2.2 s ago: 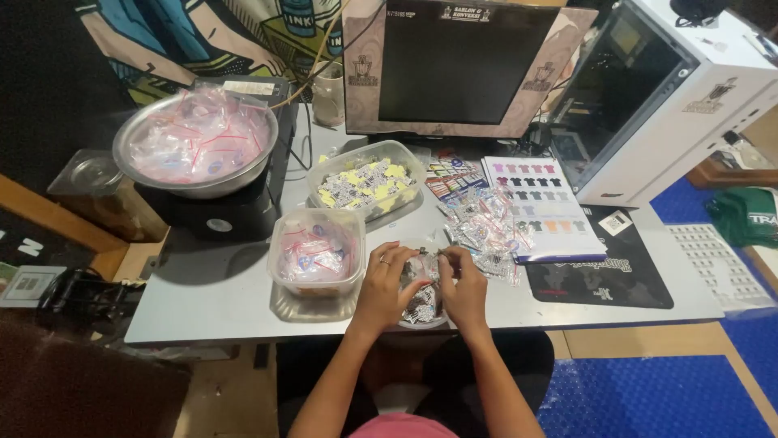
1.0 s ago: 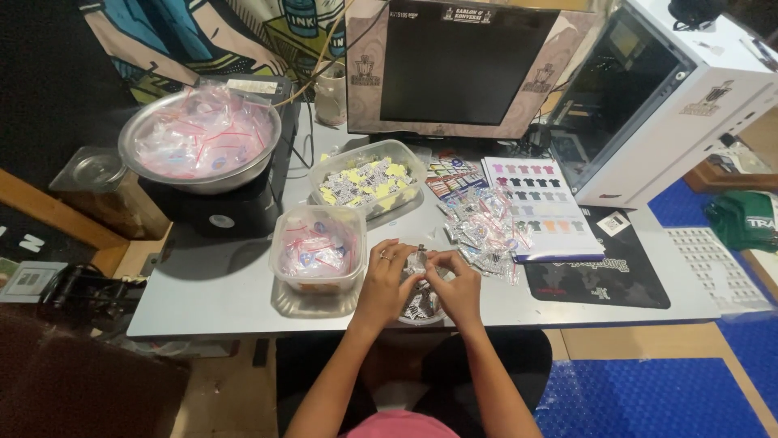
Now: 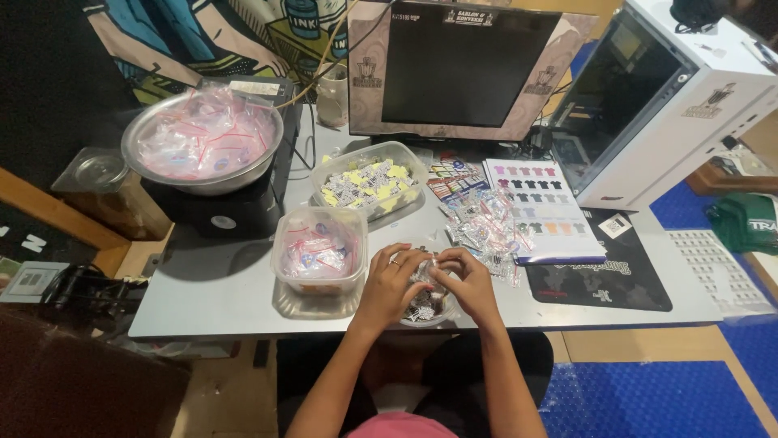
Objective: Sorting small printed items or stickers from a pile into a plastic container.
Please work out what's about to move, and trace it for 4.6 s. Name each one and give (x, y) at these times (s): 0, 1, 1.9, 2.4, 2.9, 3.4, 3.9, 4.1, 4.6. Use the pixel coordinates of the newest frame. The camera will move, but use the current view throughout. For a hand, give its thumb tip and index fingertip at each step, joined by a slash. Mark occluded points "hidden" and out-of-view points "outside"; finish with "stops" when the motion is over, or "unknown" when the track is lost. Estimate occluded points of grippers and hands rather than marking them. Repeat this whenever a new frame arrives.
left hand: (430, 286)/(431, 257) (433, 284)/(424, 247) (409, 265)/(409, 255) (400, 261)/(403, 244) (401, 261)/(400, 246) (404, 262)/(403, 246) (401, 264)/(410, 250) (399, 260)/(406, 248) (412, 271)/(411, 242)

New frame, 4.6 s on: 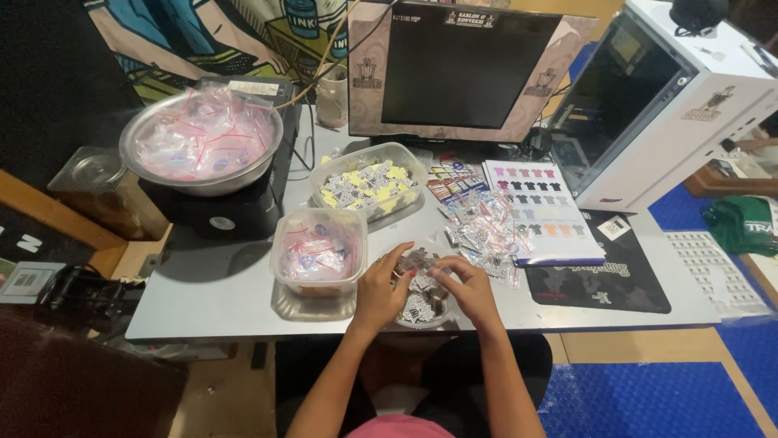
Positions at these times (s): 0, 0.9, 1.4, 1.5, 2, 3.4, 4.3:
left hand: (413, 273)/(411, 244) (406, 261)/(411, 256) (412, 267)/(413, 260) (411, 270)/(413, 258) (411, 271)/(412, 248) (434, 289)/(431, 256) (421, 282)/(410, 250)
right hand: (429, 274)/(430, 267) (435, 269)/(433, 261) (435, 271)/(433, 264) (433, 271)/(433, 264) (432, 271)/(430, 263) (426, 272)/(428, 265) (423, 289)/(418, 270)

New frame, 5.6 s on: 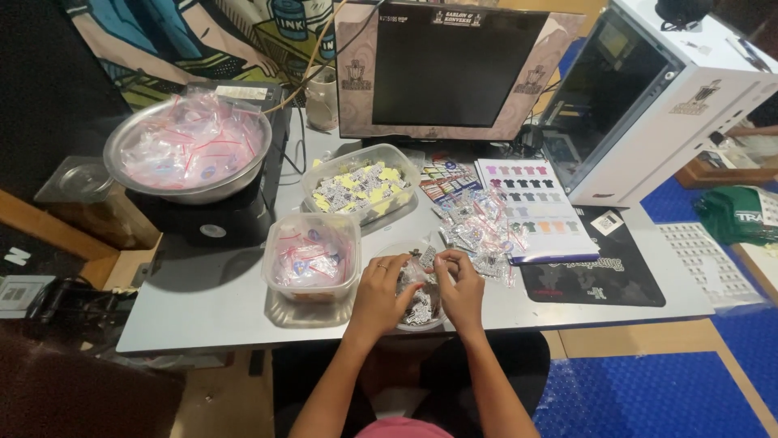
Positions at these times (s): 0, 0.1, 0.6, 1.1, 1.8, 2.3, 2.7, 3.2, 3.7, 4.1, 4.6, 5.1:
left hand: (420, 285)/(410, 257) (418, 283)/(409, 256) (420, 285)/(416, 257) (424, 287)/(419, 259) (426, 292)/(426, 264) (426, 293)/(427, 264) (417, 279)/(408, 248) (408, 274)/(412, 256) (408, 273)/(411, 261) (398, 267)/(400, 251) (400, 270)/(402, 270) (403, 268)/(408, 259)
right hand: (437, 260)/(437, 257) (438, 261)/(439, 257) (427, 271)/(429, 266) (425, 271)/(428, 264) (425, 278)/(435, 257) (423, 278)/(432, 260) (424, 276)/(430, 257) (421, 282)/(426, 262) (422, 283)/(422, 274) (421, 274)/(425, 267) stops

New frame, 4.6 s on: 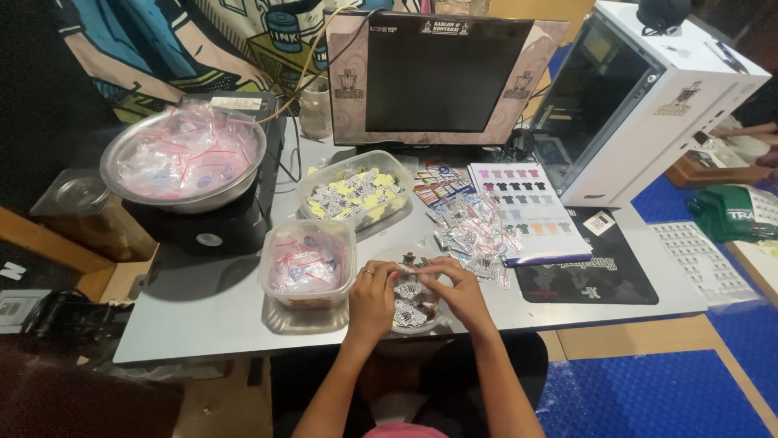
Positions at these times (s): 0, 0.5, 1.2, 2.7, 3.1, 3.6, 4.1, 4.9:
left hand: (395, 273)/(397, 274) (398, 271)/(402, 262) (396, 274)/(402, 272) (424, 298)/(427, 265) (428, 303)/(421, 268) (423, 294)/(405, 263) (421, 289)/(401, 262) (418, 288)/(400, 260)
right hand: (420, 280)/(419, 273) (420, 279)/(421, 274) (419, 282)/(422, 276) (422, 277)/(420, 271) (420, 283)/(419, 282) (415, 297)/(408, 281) (406, 293)/(412, 290) (413, 283)/(413, 281)

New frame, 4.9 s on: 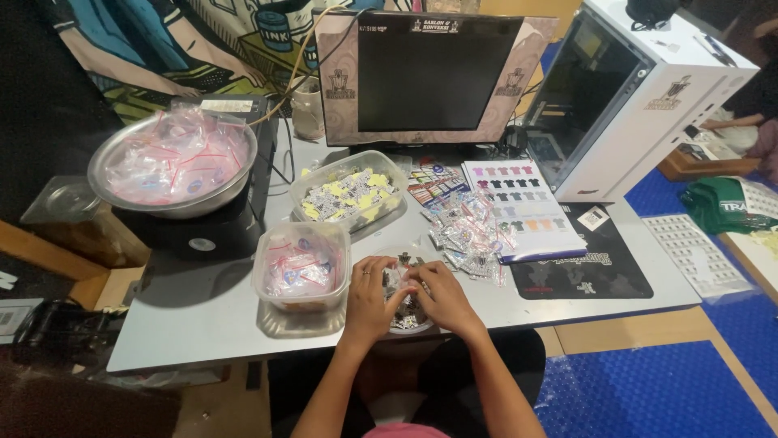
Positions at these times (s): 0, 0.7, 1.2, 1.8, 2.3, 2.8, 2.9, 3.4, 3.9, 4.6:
left hand: (413, 288)/(395, 261) (416, 292)/(399, 264) (414, 290)/(399, 264) (412, 288)/(395, 261) (413, 291)/(398, 264) (413, 291)/(399, 265) (413, 292)/(399, 265) (415, 296)/(400, 268) (409, 296)/(397, 267) (408, 301)/(409, 274)
right hand: (409, 283)/(408, 281) (411, 277)/(416, 273) (423, 261)/(419, 255) (415, 269)/(411, 260) (425, 269)/(416, 252) (428, 265)/(422, 251) (426, 263)/(422, 254) (428, 261)/(430, 257) (407, 275)/(418, 269) (410, 290)/(417, 267)

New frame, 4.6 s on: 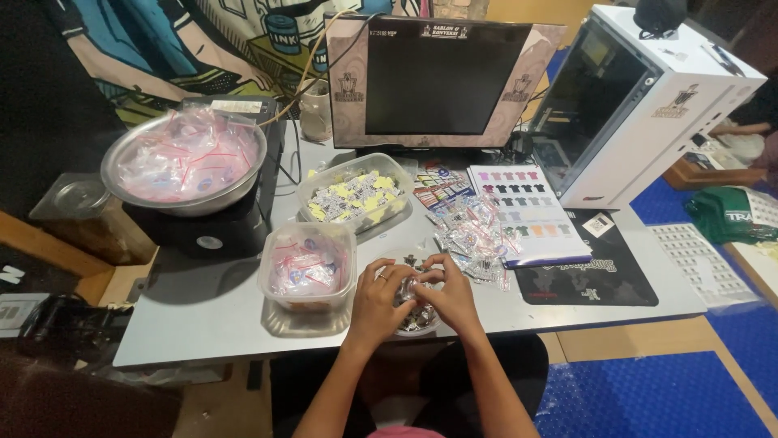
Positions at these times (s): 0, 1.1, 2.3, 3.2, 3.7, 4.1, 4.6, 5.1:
small clear zip bag: (408, 285) (406, 281) (405, 283) (408, 278) (415, 281) (402, 275) (402, 274) (413, 268)
left hand: (412, 303)/(414, 276) (381, 279)/(392, 252) (389, 275)/(389, 259) (400, 275)/(400, 257) (423, 297)/(419, 268) (408, 286)/(394, 253) (410, 284)/(396, 254) (415, 286)/(403, 258)
right hand: (415, 292)/(422, 270) (416, 287)/(421, 266) (417, 284)/(420, 267) (410, 285)/(413, 272) (420, 282)/(414, 269) (410, 282)/(413, 268) (417, 279)/(413, 271) (428, 265)/(432, 263)

